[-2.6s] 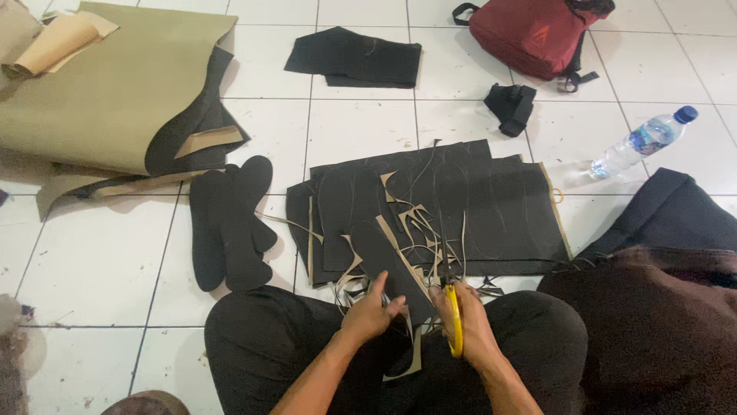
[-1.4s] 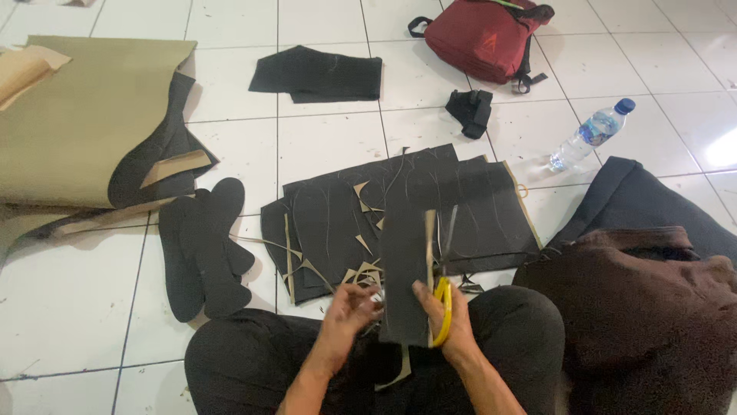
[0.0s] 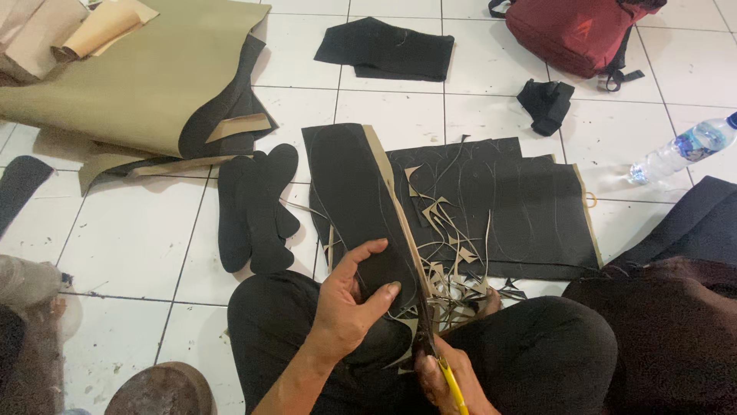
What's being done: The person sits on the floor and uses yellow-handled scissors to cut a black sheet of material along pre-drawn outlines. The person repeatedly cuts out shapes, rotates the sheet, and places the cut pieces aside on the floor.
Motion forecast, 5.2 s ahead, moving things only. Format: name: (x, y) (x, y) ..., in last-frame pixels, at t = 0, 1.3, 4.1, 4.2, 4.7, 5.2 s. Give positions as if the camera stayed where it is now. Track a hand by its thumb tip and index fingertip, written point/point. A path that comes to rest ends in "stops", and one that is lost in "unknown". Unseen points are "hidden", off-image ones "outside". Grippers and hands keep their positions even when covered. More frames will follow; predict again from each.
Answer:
yellow-handled scissors: (438, 355) (429, 357) (453, 405) (451, 395) (439, 343) (438, 343)
black insole piece: (362, 217) (363, 234) (392, 308) (395, 319) (394, 323) (383, 328)
left hand: (395, 291)/(388, 250) (386, 295)/(383, 248) (376, 279)/(367, 240) (383, 286)/(376, 247) (385, 294)/(379, 251) (380, 296)/(379, 253)
right hand: (424, 358)/(416, 368) (411, 360)/(398, 354) (431, 379)/(494, 346) (434, 343)/(495, 310) (422, 351)/(417, 332) (422, 348)/(424, 359)

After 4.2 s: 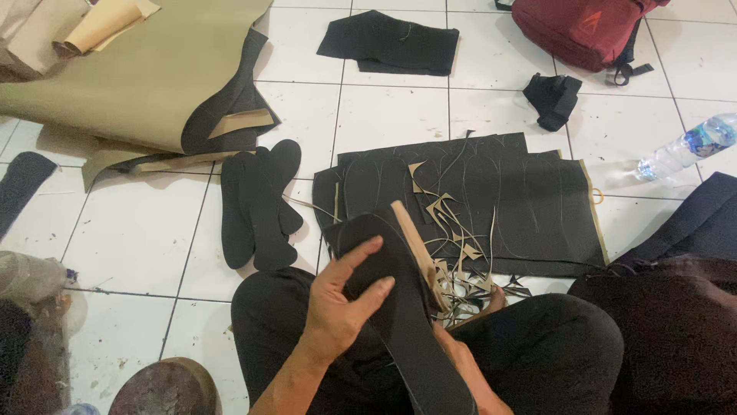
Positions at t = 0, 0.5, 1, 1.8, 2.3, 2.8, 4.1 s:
yellow-handled scissors: (456, 395) (444, 344) (444, 344) (449, 336) (448, 328) (452, 328) (464, 322)
black insole piece: (401, 320) (399, 325) (388, 329) (393, 339) (393, 346) (376, 350) (352, 367)
left hand: (388, 287)/(381, 246) (390, 295)/(383, 251) (385, 296)/(384, 253) (397, 317)/(403, 273) (400, 327)/(411, 281) (389, 329)/(407, 280) (367, 355)/(410, 320)
right hand: (438, 343)/(500, 310) (427, 351)/(422, 332) (427, 349)/(429, 360) (432, 338)/(421, 338) (432, 338)/(424, 323) (436, 332)/(426, 330) (454, 334)/(450, 343)

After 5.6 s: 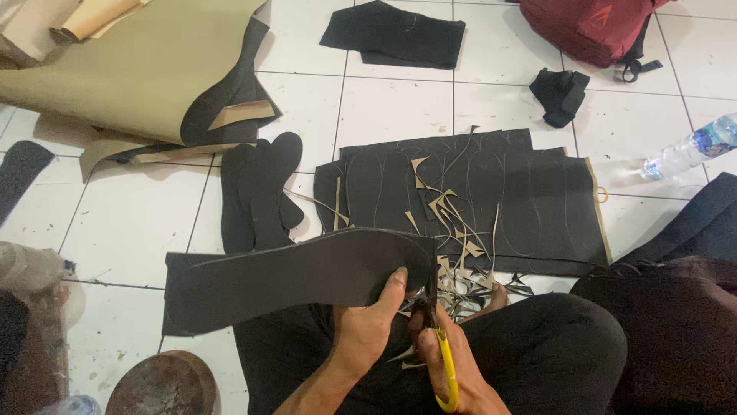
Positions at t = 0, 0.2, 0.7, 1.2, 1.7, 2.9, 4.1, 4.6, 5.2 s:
black insole piece: (299, 277) (299, 276) (295, 258) (295, 227) (312, 205) (349, 212) (363, 240) (370, 251) (376, 269)
left hand: (404, 281)/(394, 265) (404, 283)/(393, 270) (390, 303)/(397, 281) (390, 277)/(383, 274) (384, 281)/(357, 239) (390, 294)/(380, 247) (379, 279)/(366, 230) (383, 287)/(371, 235) (379, 282)/(373, 236)
right hand: (425, 334)/(407, 324) (426, 332)/(413, 336) (428, 332)/(405, 312) (429, 338)/(415, 334) (417, 340)/(410, 344) (423, 339)/(417, 331) (415, 343)/(408, 334) (422, 339)/(417, 346) (418, 343)/(410, 335)

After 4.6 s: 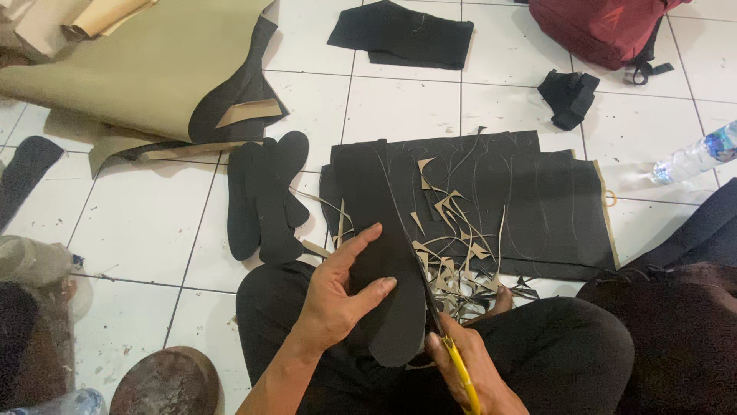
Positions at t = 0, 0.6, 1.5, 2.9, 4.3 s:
yellow-handled scissors: (444, 337) (440, 334) (447, 355) (448, 339) (459, 329)
black insole piece: (378, 251) (383, 270) (393, 299) (411, 335) (383, 345)
left hand: (390, 287)/(379, 235) (386, 282)/(381, 236) (390, 281)/(384, 233) (408, 293)/(407, 252) (400, 311)/(412, 274)
right hand: (429, 340)/(423, 347) (424, 344)/(416, 336) (412, 354)/(403, 339) (424, 334)/(414, 327) (442, 333)/(442, 337)

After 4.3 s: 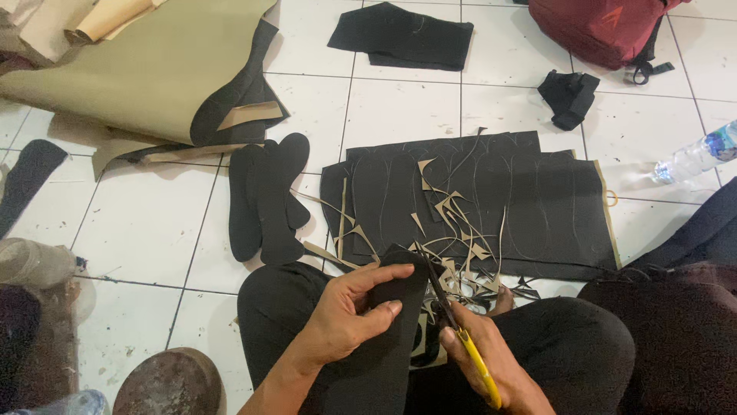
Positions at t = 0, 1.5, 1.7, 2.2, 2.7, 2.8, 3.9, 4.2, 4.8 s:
yellow-handled scissors: (458, 330) (444, 332) (439, 331) (449, 325) (453, 325) (454, 326) (444, 324) (452, 319) (454, 323)
black insole piece: (382, 346) (337, 275) (303, 292) (320, 293) (320, 274) (317, 273) (340, 231) (346, 229) (352, 214)
left hand: (398, 311)/(411, 275) (404, 281)/(413, 277) (396, 299)/(407, 274) (421, 297)/(422, 283) (418, 288)/(422, 289) (410, 294)/(420, 285) (416, 280)/(399, 268) (417, 280)/(401, 264) (409, 278)/(402, 249)
right hand: (441, 334)/(442, 338) (430, 333)/(431, 352) (422, 336)/(411, 337) (432, 327)/(412, 308) (437, 326)/(415, 305) (439, 328)/(411, 312) (426, 330)/(417, 309) (436, 321)/(419, 300) (436, 324)/(419, 319)

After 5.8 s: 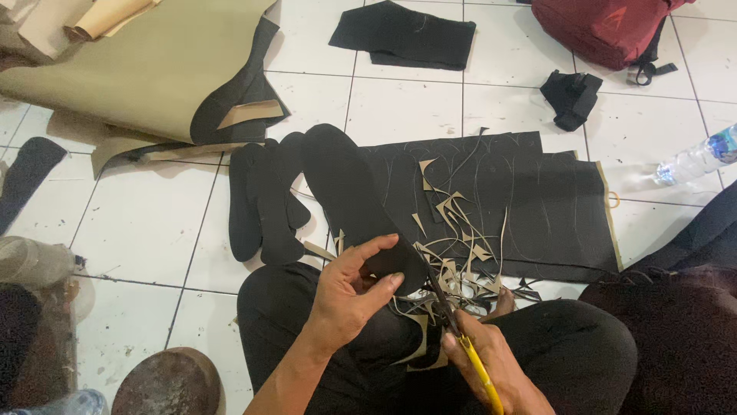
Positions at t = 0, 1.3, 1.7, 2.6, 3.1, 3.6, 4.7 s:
yellow-handled scissors: (461, 334) (442, 332) (446, 335) (452, 339) (448, 338) (448, 339) (526, 273)
black insole piece: (362, 210) (355, 212) (359, 212) (364, 209) (367, 211) (377, 214) (275, 197)
left hand: (398, 283)/(396, 244) (410, 280)/(394, 243) (409, 281)/(395, 243) (405, 287)/(396, 245) (408, 288)/(400, 244) (412, 293)/(406, 249) (356, 246)/(345, 223)
right hand: (444, 341)/(454, 351) (426, 338)/(418, 340) (430, 338)/(421, 342) (437, 347)/(439, 355) (433, 348)/(437, 353) (431, 343)/(414, 342) (511, 270)/(515, 294)

